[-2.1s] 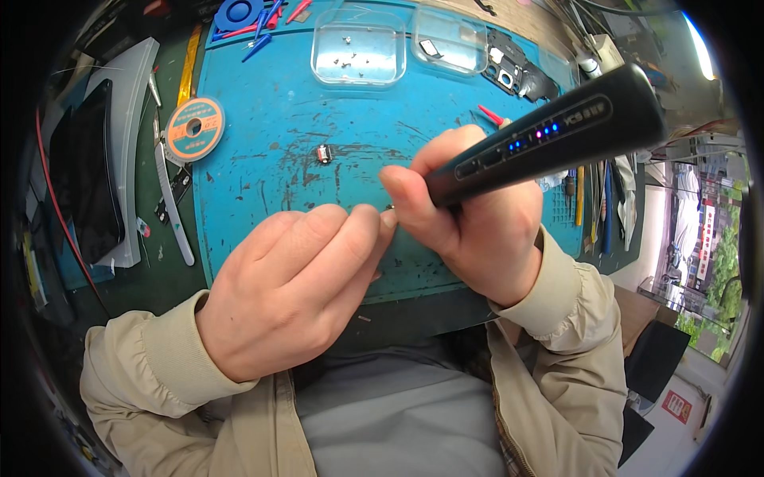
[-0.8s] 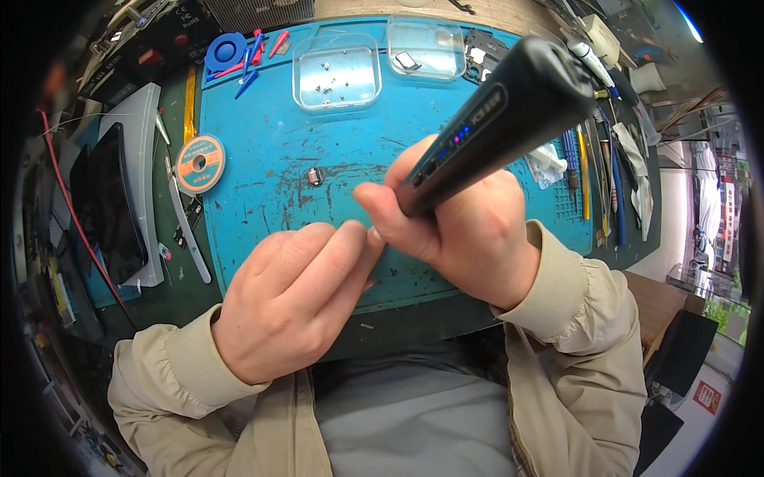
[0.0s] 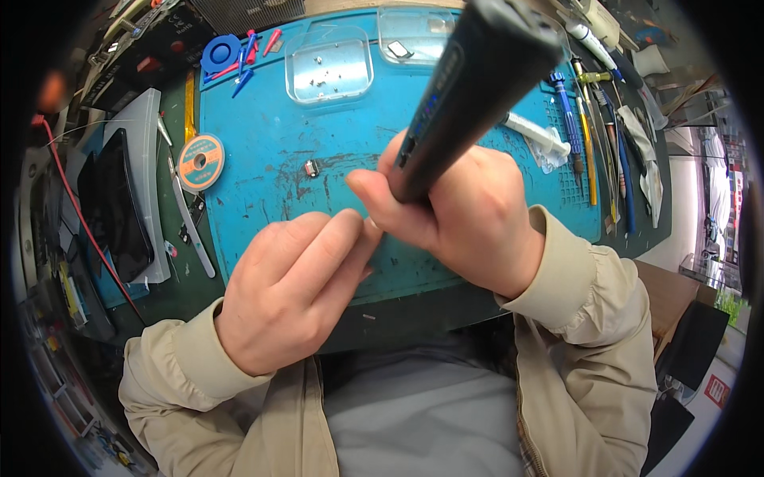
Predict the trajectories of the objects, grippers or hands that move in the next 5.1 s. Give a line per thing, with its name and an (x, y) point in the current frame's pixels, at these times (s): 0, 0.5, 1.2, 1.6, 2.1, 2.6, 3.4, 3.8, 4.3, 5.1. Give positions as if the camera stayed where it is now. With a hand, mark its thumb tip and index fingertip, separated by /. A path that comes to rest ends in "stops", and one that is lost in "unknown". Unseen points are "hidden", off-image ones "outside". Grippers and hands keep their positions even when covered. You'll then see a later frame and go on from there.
black electric grinding pen: (454, 113) (514, 127) (459, 119) (449, 115) (450, 107) (448, 106) (448, 105) (449, 104) (450, 92) (447, 98)
left hand: (344, 271)/(364, 223) (329, 258)/(366, 215) (337, 253)/(378, 209) (334, 251)/(375, 210) (338, 253)/(370, 215) stops
right hand: (356, 183)/(398, 182) (380, 166)/(411, 160) (374, 155)/(407, 152) (360, 155)/(395, 155) (358, 161)/(397, 163) (360, 160)/(399, 162) (360, 164)/(395, 162) (359, 167)/(393, 162) (352, 158)/(389, 154) (356, 167)/(391, 165)

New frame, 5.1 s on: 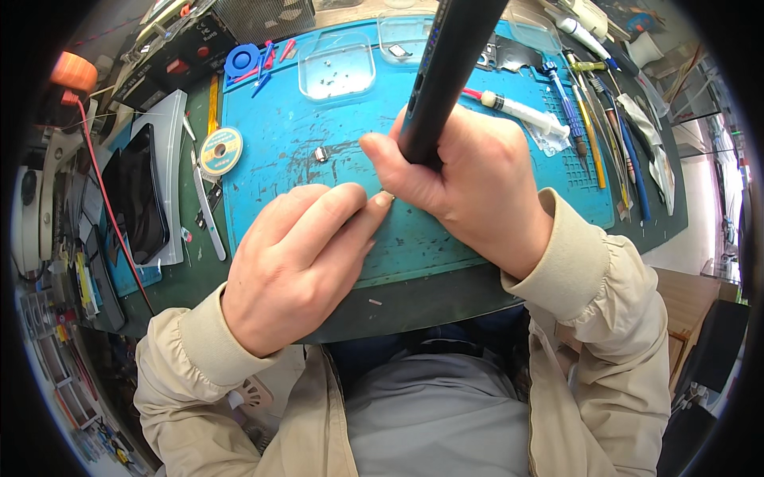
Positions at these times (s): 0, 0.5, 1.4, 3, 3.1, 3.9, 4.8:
black electric grinding pen: (442, 81) (494, 76) (503, 130) (477, 133) (475, 133) (476, 134) (471, 128)
left hand: (349, 241)/(377, 201) (356, 234)/(380, 199) (368, 210)/(367, 196) (367, 212)/(365, 198) unknown
right hand: (362, 148)/(396, 146) (383, 126)/(414, 134) (384, 166)/(428, 172) (373, 166)/(413, 163) (374, 165)/(415, 168) (372, 174)/(401, 150) (371, 170)/(400, 150)

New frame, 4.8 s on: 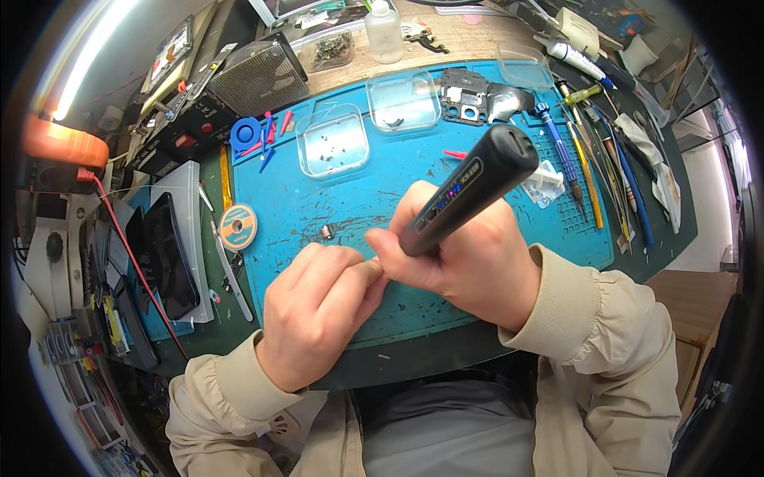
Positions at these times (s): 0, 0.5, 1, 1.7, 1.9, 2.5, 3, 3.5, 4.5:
black electric grinding pen: (458, 199) (454, 196) (456, 191) (468, 187) (474, 193) (454, 204) (452, 203) (446, 204) (470, 202)
right hand: (369, 248)/(395, 226) (368, 247)/(396, 224) (370, 247)/(402, 229) (372, 243)/(409, 235) (370, 244)/(412, 237) (370, 240)/(405, 241) (367, 245)/(392, 223) (368, 247)/(388, 217) (369, 250)/(406, 237)

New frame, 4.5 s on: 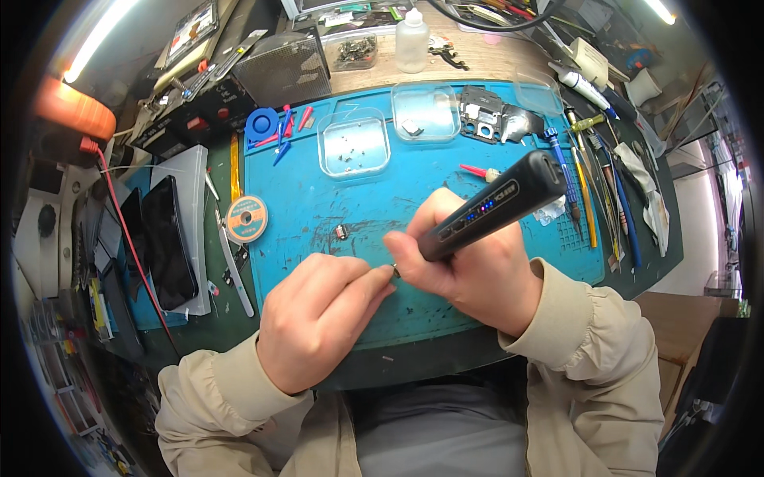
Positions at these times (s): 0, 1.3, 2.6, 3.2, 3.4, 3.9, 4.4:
black electric grinding pen: (482, 215) (487, 204) (485, 209) (483, 209) (478, 208) (464, 205) (472, 198)
left hand: (377, 293)/(382, 269) (377, 308)/(385, 281) (385, 295)/(378, 290) (384, 296)/(377, 289) (385, 297)/(377, 288) (377, 299)/(380, 280) (375, 300)/(381, 277)
right hand: (382, 253)/(419, 243) (385, 238)/(416, 247) (385, 240)/(416, 247) (385, 248)/(418, 250) (383, 248)/(418, 249) (380, 237)/(409, 244) (383, 238)/(414, 242)

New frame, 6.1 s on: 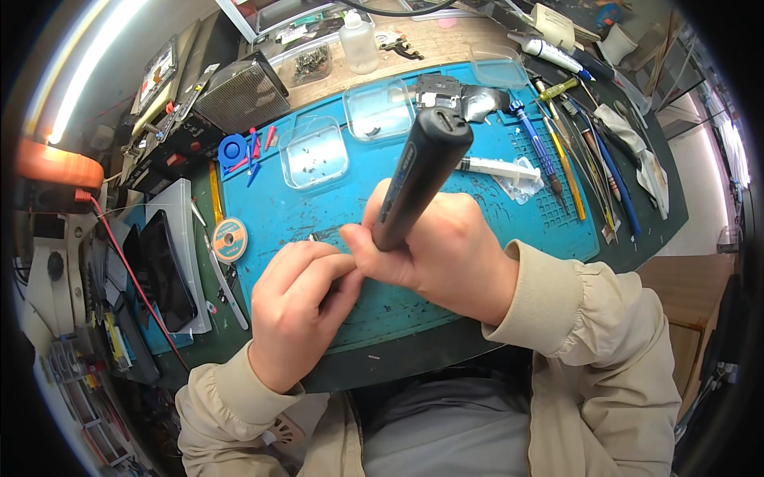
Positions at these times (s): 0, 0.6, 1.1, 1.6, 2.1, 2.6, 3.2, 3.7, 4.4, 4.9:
black electric grinding pen: (413, 187) (426, 181) (423, 181) (459, 188) (452, 191) (434, 193) (434, 190) (433, 188) (438, 190) (432, 183)
right hand: (344, 251)/(366, 221) (347, 230)/(380, 228) (346, 233)/(379, 229) (354, 243)/(379, 232) (350, 248)/(385, 232) (347, 242)/(384, 243) (348, 239)/(385, 240) (348, 243)/(382, 235) (351, 242)/(383, 237) (351, 244)/(387, 233)

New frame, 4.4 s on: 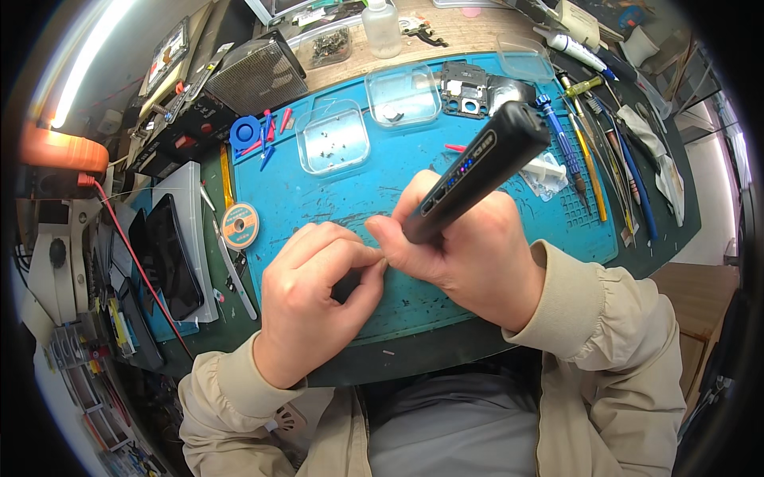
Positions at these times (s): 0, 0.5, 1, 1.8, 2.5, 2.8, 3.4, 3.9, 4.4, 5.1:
black electric grinding pen: (464, 181) (459, 173) (448, 172) (445, 163) (440, 165) (440, 165) (440, 165) (464, 179) (461, 182) (464, 166)
left hand: (371, 268)/(370, 261) (372, 274)/(379, 261) (361, 277)/(373, 263) (367, 275)/(378, 261) (361, 277)/(375, 262) (359, 277)/(373, 263) (359, 279)/(371, 264) (365, 267)/(360, 266) (367, 265)/(360, 267) (364, 271)/(361, 265)

